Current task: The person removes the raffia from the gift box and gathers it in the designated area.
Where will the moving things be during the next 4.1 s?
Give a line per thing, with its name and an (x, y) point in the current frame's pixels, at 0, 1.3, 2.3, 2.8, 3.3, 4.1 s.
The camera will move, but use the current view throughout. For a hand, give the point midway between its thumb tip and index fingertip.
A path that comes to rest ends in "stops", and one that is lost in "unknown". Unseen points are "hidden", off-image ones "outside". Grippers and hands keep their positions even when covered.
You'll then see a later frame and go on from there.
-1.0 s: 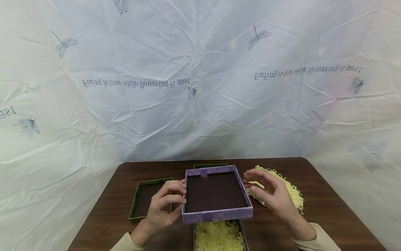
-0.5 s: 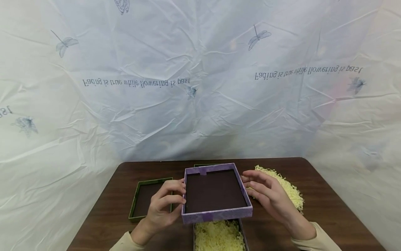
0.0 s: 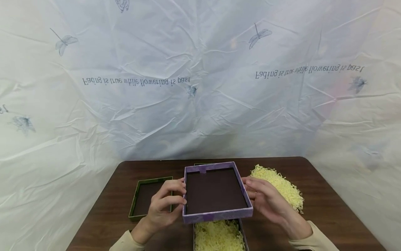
purple box lid: (216, 192) (216, 192) (214, 193) (203, 193) (194, 196) (182, 204)
left hand: (186, 205) (189, 201) (189, 190) (178, 188) (169, 191) (155, 198)
right hand: (244, 185) (241, 188) (239, 189) (230, 190) (221, 192) (208, 198)

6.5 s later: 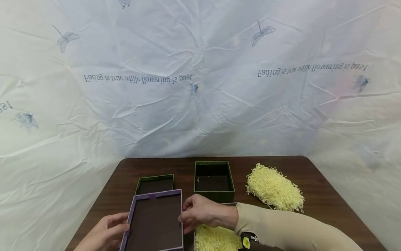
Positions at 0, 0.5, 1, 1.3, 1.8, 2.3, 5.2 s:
purple box lid: (155, 222) (152, 227) (149, 229) (148, 229) (144, 227) (144, 228) (148, 231)
right hand: (180, 220) (176, 225) (173, 232) (171, 233) (166, 232) stops

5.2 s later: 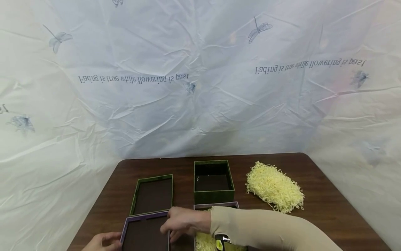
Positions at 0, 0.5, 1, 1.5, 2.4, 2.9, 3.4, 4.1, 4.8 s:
bunch of yellow raffia: (207, 243) (207, 243) (207, 243) (207, 243) (207, 243) (207, 243) (213, 243) (215, 245) (219, 239)
right hand: (163, 233) (164, 226) (170, 221) (180, 218) (203, 231) (205, 247) (209, 250) (216, 250) (217, 236)

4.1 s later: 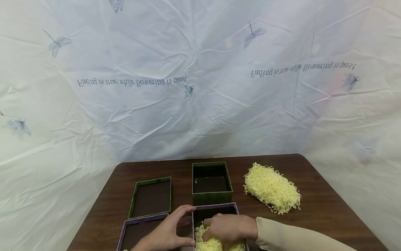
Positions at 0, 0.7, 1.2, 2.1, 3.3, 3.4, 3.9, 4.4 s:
bunch of yellow raffia: (216, 243) (219, 235) (220, 226) (241, 214) (278, 219) (281, 220) (286, 227) hidden
right hand: outside (216, 237) (222, 219) (243, 209) (282, 213) (284, 217) (292, 227) unknown

